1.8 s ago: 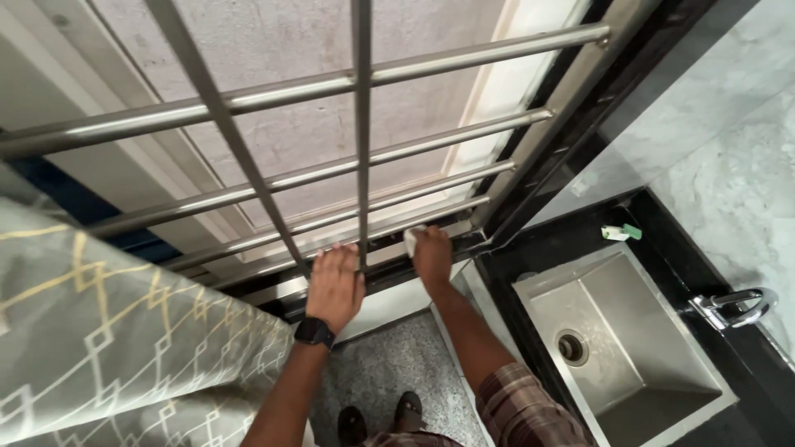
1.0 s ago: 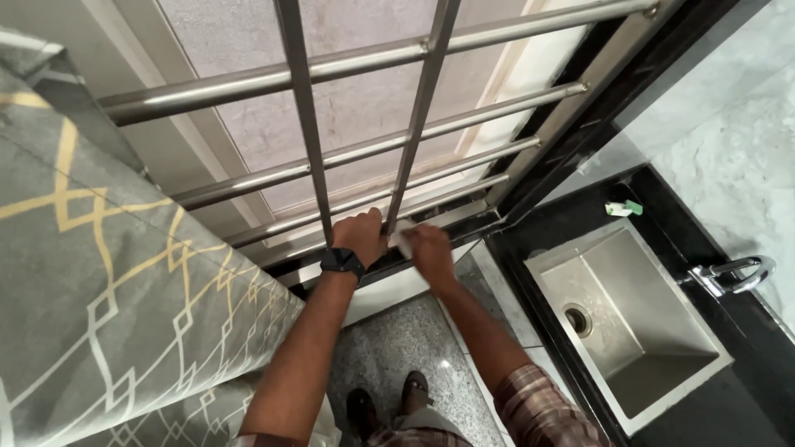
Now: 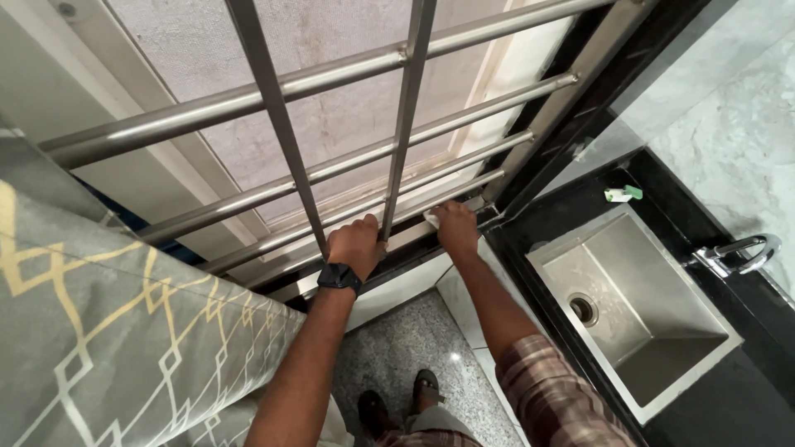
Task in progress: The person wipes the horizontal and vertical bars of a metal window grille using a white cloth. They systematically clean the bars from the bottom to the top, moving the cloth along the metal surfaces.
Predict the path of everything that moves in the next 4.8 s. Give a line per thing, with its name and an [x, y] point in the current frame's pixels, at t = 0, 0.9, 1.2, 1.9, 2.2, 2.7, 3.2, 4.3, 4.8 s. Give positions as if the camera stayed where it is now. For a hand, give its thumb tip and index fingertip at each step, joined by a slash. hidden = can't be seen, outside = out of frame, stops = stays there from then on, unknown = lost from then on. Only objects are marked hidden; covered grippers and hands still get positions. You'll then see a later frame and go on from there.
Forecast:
white cloth: [432, 216] [415, 230] [420, 224] [472, 203] [429, 219] [413, 231] [396, 239] [422, 243] [430, 226]
right hand: [434, 219]/[428, 213] [425, 232]/[418, 222] [430, 230]/[423, 219] [474, 216]/[469, 198] [444, 234]/[432, 214] [432, 245]/[418, 230] [410, 245]/[403, 239] [427, 241]/[432, 238] [438, 229]/[434, 223]

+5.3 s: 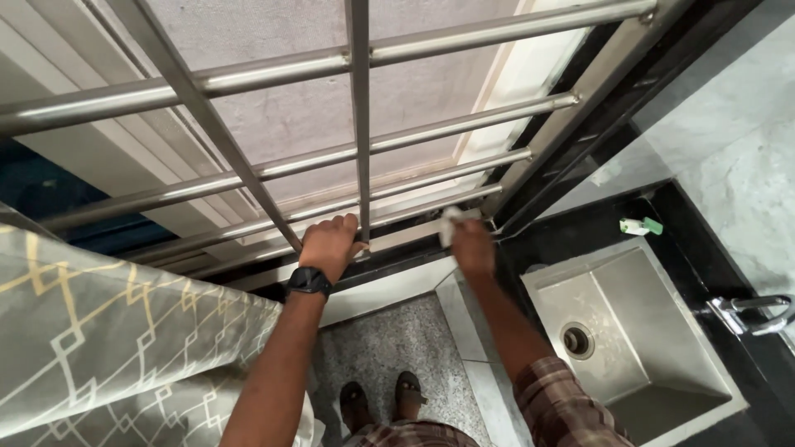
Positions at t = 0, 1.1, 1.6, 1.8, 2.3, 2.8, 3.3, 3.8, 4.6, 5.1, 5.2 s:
white cloth: [452, 223] [455, 220] [427, 208] [376, 220] [374, 223] [370, 235] [371, 219] [379, 221] [392, 224] [404, 219] [401, 217]
right hand: [457, 233]/[457, 232] [460, 231]/[456, 217] [446, 208]/[444, 192] [387, 231]/[378, 219] [391, 228]/[383, 217] [380, 229]/[371, 218] [384, 221]/[377, 213] [362, 243]/[361, 223] [404, 223]/[393, 206] [414, 217]/[406, 204] [413, 215]/[409, 206]

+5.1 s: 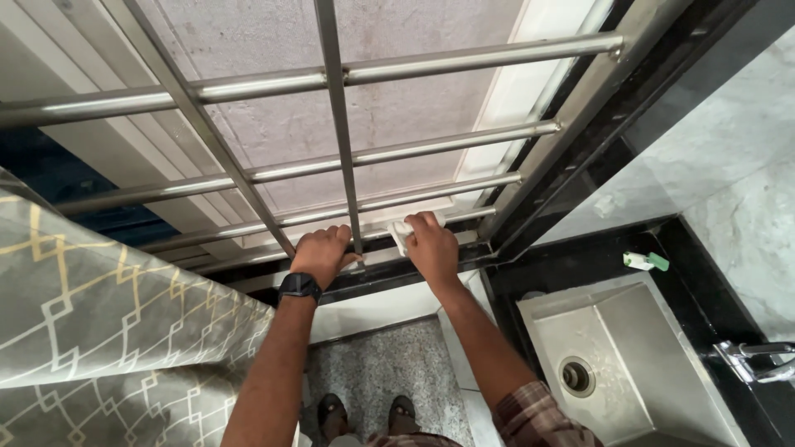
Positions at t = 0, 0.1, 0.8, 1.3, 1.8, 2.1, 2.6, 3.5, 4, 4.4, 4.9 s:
white cloth: [400, 233] [398, 232] [396, 233] [420, 232] [474, 214] [424, 224] [432, 223] [389, 235] [394, 239] [393, 239] [403, 237]
right hand: [410, 232]/[403, 219] [409, 230]/[406, 221] [405, 235]/[400, 224] [431, 232]/[423, 219] [481, 220]/[479, 205] [441, 227]/[440, 212] [446, 225]/[445, 214] [405, 233]/[406, 223] [417, 231]/[413, 222] [408, 235]/[397, 228] [410, 232]/[402, 220]

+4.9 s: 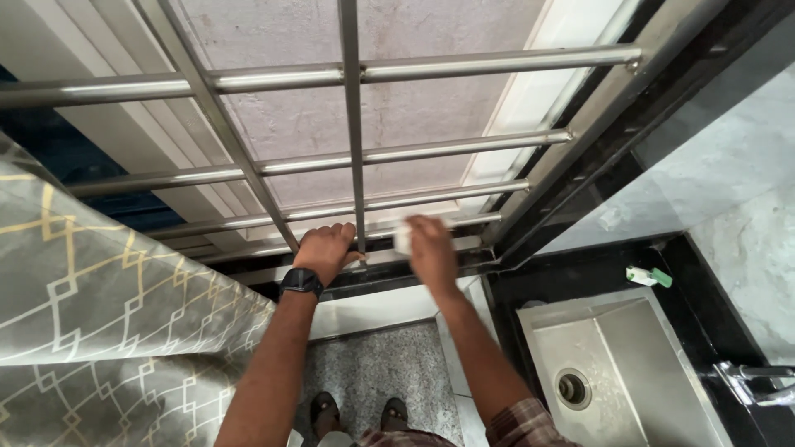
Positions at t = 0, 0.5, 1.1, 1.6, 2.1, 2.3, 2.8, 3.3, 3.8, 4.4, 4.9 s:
white cloth: [404, 238] [397, 238] [422, 239] [431, 232] [440, 227] [442, 226] [449, 223] [420, 226] [403, 231] [407, 205] [444, 190]
right hand: [410, 233]/[404, 221] [408, 240]/[400, 228] [436, 233]/[428, 222] [449, 229]/[440, 215] [460, 226]/[447, 207] [459, 229]/[451, 206] [463, 232]/[458, 208] [430, 238]/[422, 221] [421, 238]/[410, 233] [420, 200]/[427, 189] [459, 190]/[454, 177]

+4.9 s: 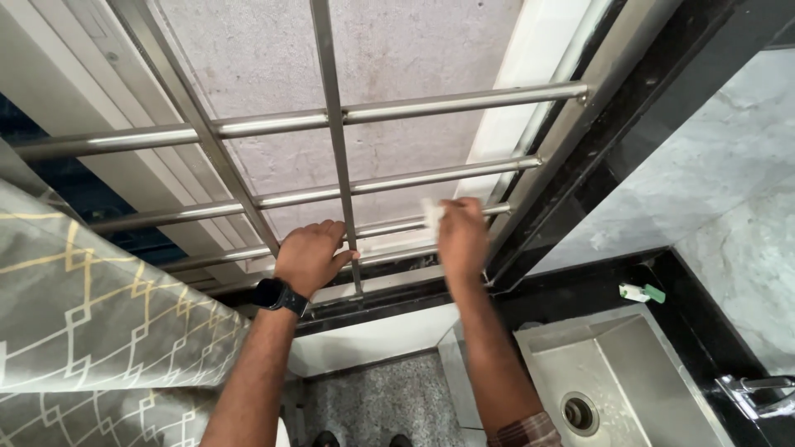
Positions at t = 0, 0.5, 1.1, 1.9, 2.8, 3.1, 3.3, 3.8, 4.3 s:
white cloth: [434, 216] [406, 224] [355, 236] [489, 209] [494, 203] [477, 209] [481, 205] [470, 210] [444, 221]
right hand: [448, 215]/[442, 203] [418, 217]/[418, 208] [376, 242]/[369, 223] [498, 215]/[496, 206] [495, 224]/[497, 202] [482, 225]/[481, 204] [482, 226]/[483, 202] [473, 225]/[474, 203] [450, 241]/[449, 209]

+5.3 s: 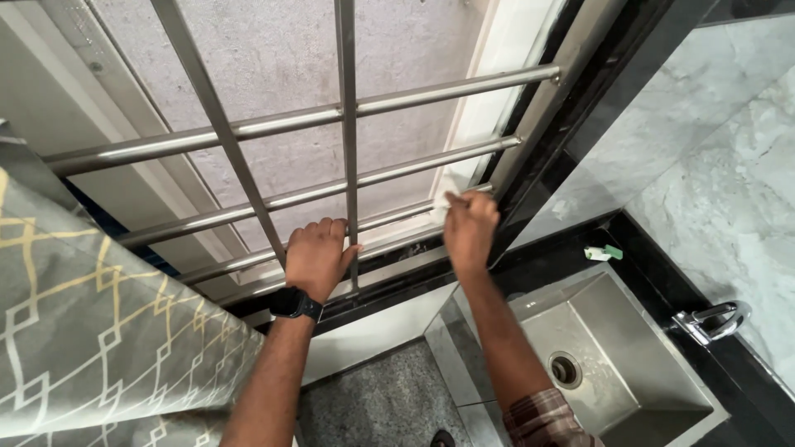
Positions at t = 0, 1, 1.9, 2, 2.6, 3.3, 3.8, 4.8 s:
white cloth: [445, 201] [408, 205] [464, 197] [435, 203] [386, 224] [422, 214] [429, 199] [434, 207]
right hand: [451, 209]/[446, 194] [420, 217]/[408, 213] [472, 201]/[463, 185] [444, 213]/[437, 197] [395, 231]/[381, 213] [431, 213]/[427, 197] [446, 207]/[440, 195] [454, 212]/[445, 199]

